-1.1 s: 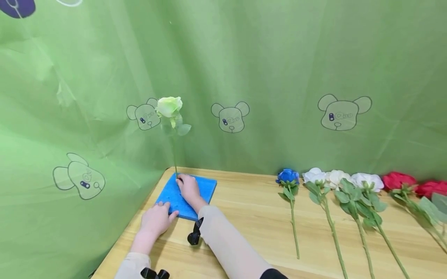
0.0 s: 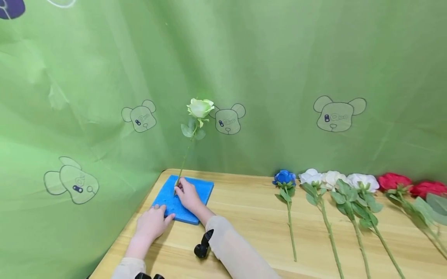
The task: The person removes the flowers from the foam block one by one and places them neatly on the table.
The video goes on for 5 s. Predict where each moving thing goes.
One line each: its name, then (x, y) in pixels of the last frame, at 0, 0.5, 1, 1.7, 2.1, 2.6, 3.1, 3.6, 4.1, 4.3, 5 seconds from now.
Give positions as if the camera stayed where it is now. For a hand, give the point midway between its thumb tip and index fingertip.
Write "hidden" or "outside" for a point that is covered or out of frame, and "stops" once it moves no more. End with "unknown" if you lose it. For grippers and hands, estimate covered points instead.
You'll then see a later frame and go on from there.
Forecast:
pale green rose with long stem: (191, 143) (197, 146) (205, 153) (223, 164) (232, 173) (243, 185) (254, 199) (256, 210) (255, 213) (255, 213) (258, 215)
right hand: (188, 186) (191, 193) (195, 200) (205, 218) (215, 230) (233, 243) (249, 254) (257, 254) (259, 252) (259, 253) (261, 258)

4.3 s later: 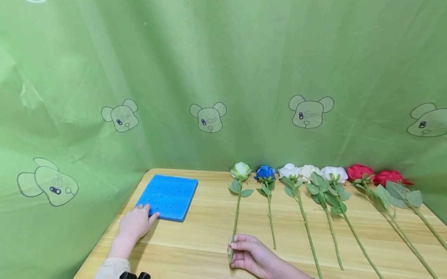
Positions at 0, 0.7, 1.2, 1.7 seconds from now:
right hand: (242, 243) (244, 248) (249, 243) (263, 226)

